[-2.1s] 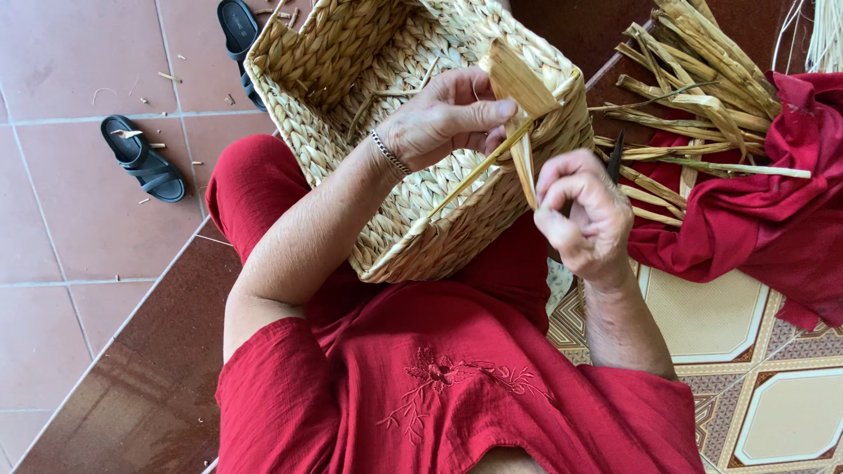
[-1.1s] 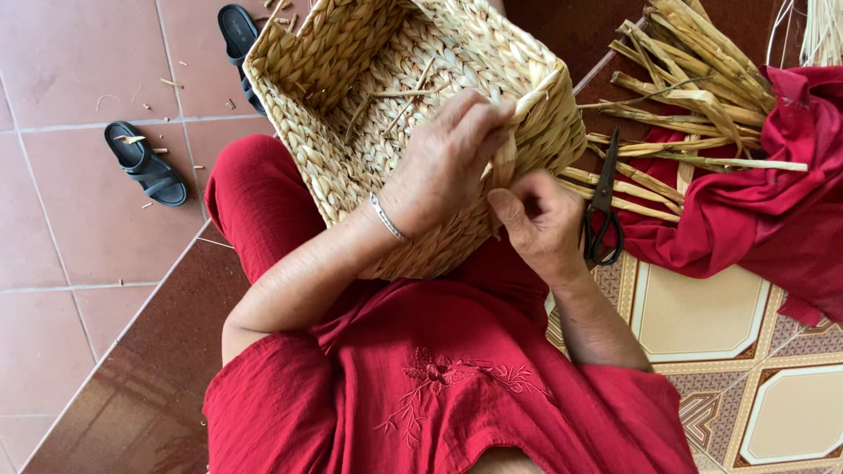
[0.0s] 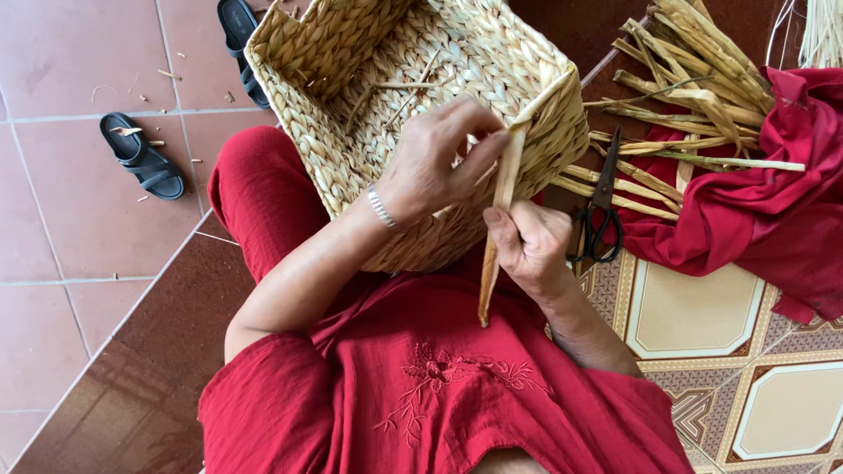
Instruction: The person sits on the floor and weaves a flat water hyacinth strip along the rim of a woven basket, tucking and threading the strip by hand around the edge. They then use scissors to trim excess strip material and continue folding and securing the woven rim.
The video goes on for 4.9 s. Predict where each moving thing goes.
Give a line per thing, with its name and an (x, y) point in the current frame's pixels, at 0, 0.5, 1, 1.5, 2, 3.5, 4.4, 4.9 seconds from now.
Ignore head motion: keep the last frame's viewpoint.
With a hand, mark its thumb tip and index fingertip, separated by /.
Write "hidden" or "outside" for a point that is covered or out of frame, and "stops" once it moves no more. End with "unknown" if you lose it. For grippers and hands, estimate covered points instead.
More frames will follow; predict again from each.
flat water hyacinth strip: (499, 217) (447, 240) (396, 128) (413, 130) (492, 143) (464, 167) (454, 177) (487, 181)
left hand: (502, 142)/(498, 116) (501, 145)/(501, 121) (438, 139)/(454, 165) (489, 162)/(497, 91) (483, 162)/(490, 130) (458, 204)/(457, 171) (430, 208)/(419, 195) (488, 235)/(489, 221)
right hand: (488, 206)/(507, 228) (489, 205)/(518, 203) (502, 122)/(546, 83) (506, 115)/(534, 91) (503, 111)/(529, 101) (481, 134)/(478, 119) (472, 183)/(478, 128) (480, 144)/(477, 128)

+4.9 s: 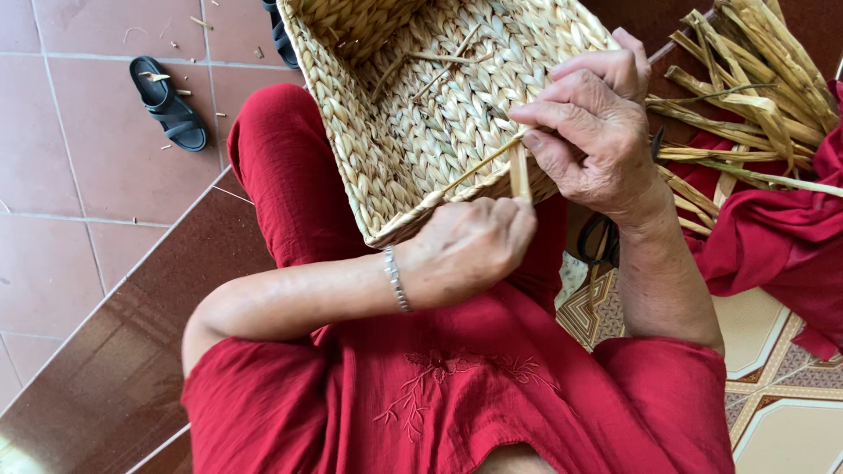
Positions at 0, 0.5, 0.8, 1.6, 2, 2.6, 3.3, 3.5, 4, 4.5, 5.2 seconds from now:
flat water hyacinth strip: (519, 174) (467, 135) (474, 142) (502, 156) (495, 170) (455, 168) (470, 173) (477, 183) (479, 171) (454, 175) (457, 181)
left hand: (513, 231)/(515, 216) (441, 121)/(435, 115) (451, 141)/(455, 134) (498, 180)/(511, 123) (470, 208)/(481, 179) (430, 173)/(434, 166) (450, 186)/(470, 165) (490, 218)/(490, 147) (460, 189)/(461, 182) (435, 183)/(443, 171) (419, 197)/(426, 190)
right hand: (517, 133)/(517, 116) (511, 147)/(519, 135) (498, 144)/(525, 131) (503, 137)/(535, 125) (501, 139)/(526, 130) (506, 142)/(511, 130) (503, 135)/(526, 142) (498, 132)/(523, 140) (540, 110)/(526, 99) (487, 165)/(489, 147) (476, 166)/(492, 160)

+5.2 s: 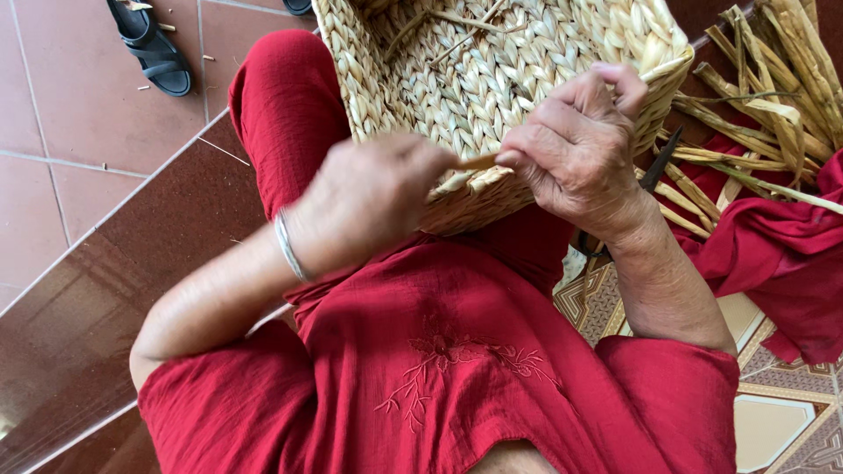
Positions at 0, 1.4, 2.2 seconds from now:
flat water hyacinth strip: (472, 163) (495, 160) (469, 177)
left hand: (430, 177)/(438, 169) (474, 166)/(481, 153) (450, 205)/(442, 198)
right hand: (494, 150)/(510, 144) (567, 106)/(568, 100) (479, 168)/(491, 152)

